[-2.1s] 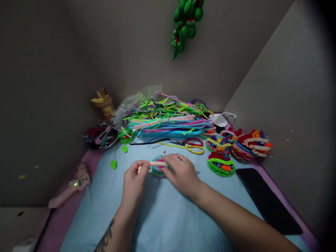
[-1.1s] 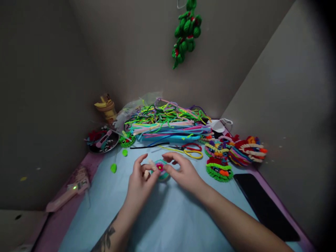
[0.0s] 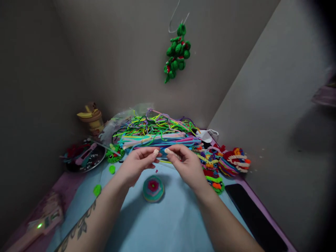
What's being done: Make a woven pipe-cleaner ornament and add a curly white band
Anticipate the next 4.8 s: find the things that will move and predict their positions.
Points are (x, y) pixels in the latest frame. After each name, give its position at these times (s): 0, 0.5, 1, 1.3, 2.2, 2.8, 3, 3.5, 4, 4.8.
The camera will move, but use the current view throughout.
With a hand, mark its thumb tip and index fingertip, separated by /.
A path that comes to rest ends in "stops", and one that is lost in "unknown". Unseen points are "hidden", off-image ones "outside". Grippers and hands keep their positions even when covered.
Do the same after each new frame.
curly white pipe-cleaner coil: (168, 151) (167, 156) (164, 158) (165, 159) (163, 161) (164, 158) (164, 158) (162, 159) (163, 159) (168, 159)
curly white pipe-cleaner coil: (156, 152) (159, 158) (159, 159) (159, 159) (158, 161) (158, 158) (159, 158) (158, 157) (158, 158) (153, 158)
left hand: (159, 154)/(161, 152) (165, 159)/(165, 158) (164, 160)/(165, 160) (164, 159)/(165, 158) (161, 159)/(161, 157) (161, 157)/(160, 155) (161, 156)/(160, 156) (160, 155)/(159, 154) (160, 155)/(159, 153) (160, 159)/(160, 154)
right hand: (167, 154)/(167, 152) (169, 156)/(169, 157) (166, 159)/(166, 160) (163, 160)/(166, 161) (164, 161)/(165, 163) (165, 158)/(165, 160) (164, 159)/(165, 160) (162, 160)/(162, 161) (163, 158)/(163, 163) (164, 158)/(163, 160)

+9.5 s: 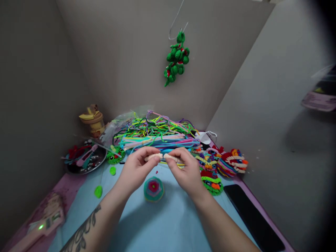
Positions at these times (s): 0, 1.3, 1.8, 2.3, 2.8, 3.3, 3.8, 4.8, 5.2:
curly white pipe-cleaner coil: (170, 157) (163, 163) (167, 159) (166, 160) (164, 162) (164, 159) (171, 160) stops
curly white pipe-cleaner coil: (155, 156) (158, 163) (157, 161) (161, 160) stops
left hand: (162, 157)/(160, 154) (160, 154)/(159, 160) (165, 160)/(164, 161) (163, 158)/(164, 161) (162, 157)/(161, 163) (161, 157)/(161, 158) stops
right hand: (169, 157)/(169, 159) (166, 164)/(165, 170) (168, 161)/(169, 161) (167, 162)/(166, 162) (165, 163)/(166, 164) (163, 160)/(160, 161) (164, 160)/(165, 162) (166, 160)/(167, 162) (168, 159)/(168, 159)

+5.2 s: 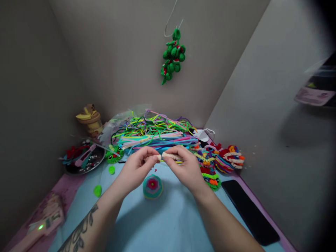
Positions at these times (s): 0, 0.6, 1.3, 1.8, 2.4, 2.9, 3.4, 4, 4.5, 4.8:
curly white pipe-cleaner coil: (169, 156) (166, 162) (170, 156) (164, 159) (164, 160) (164, 161) (164, 158) (163, 161) (165, 159) (165, 158)
left hand: (160, 156)/(160, 158) (159, 156)/(154, 147) (165, 158)/(166, 160) (161, 155)/(162, 158) (157, 153)/(160, 157) (162, 159)/(161, 159) (159, 157)/(158, 165) (159, 158)/(159, 165) (161, 161)/(162, 164) (162, 162)/(161, 161)
right hand: (165, 157)/(165, 157) (160, 165)/(159, 162) (170, 158)/(167, 156) (164, 160)/(163, 160) (164, 162)/(164, 160) (162, 161)/(164, 161) (166, 159)/(166, 161) (168, 162)/(164, 167) (166, 160)/(165, 161) (165, 159)/(165, 158)

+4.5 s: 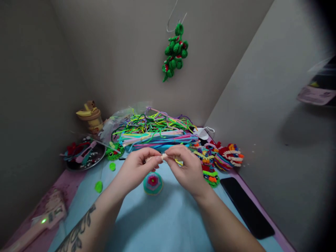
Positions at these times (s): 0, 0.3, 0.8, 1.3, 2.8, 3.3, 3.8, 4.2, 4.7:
curly white pipe-cleaner coil: (166, 156) (167, 155) (173, 158) (170, 157) (164, 156) hidden hidden hidden hidden
left hand: (163, 158)/(163, 161) (163, 159)/(162, 158) (162, 158)/(161, 158) (162, 158)/(160, 155) (162, 155)/(159, 163) (161, 156)/(161, 162) (162, 158)/(162, 162) (160, 153)/(162, 144) (166, 157)/(164, 159)
right hand: (168, 157)/(167, 158) (167, 156)/(167, 155) (165, 156)/(166, 158) (164, 158)/(165, 158) (162, 158)/(161, 157) (164, 157)/(161, 154) (167, 156)/(164, 158) (171, 152)/(167, 153) (168, 157)/(163, 162)

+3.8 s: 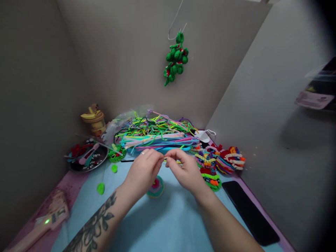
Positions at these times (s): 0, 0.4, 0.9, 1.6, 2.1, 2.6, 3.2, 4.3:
curly white pipe-cleaner coil: hidden hidden hidden hidden hidden (171, 161) (166, 156) (165, 156)
curly white pipe-cleaner coil: (159, 156) (159, 155) hidden hidden hidden (165, 162) (160, 157) (162, 165)
left hand: (164, 160)/(164, 164) (162, 155)/(164, 146) (167, 159)/(165, 162) (165, 158)/(164, 162) (166, 159)/(164, 161) (167, 161)/(167, 164) (162, 154)/(163, 159) (165, 157)/(165, 159)
right hand: (168, 158)/(165, 160) (173, 154)/(168, 155) (169, 159)/(164, 164) (171, 156)/(164, 160) (169, 154)/(167, 161) (185, 170)/(171, 137) (167, 157)/(165, 157) (168, 157)/(164, 158)

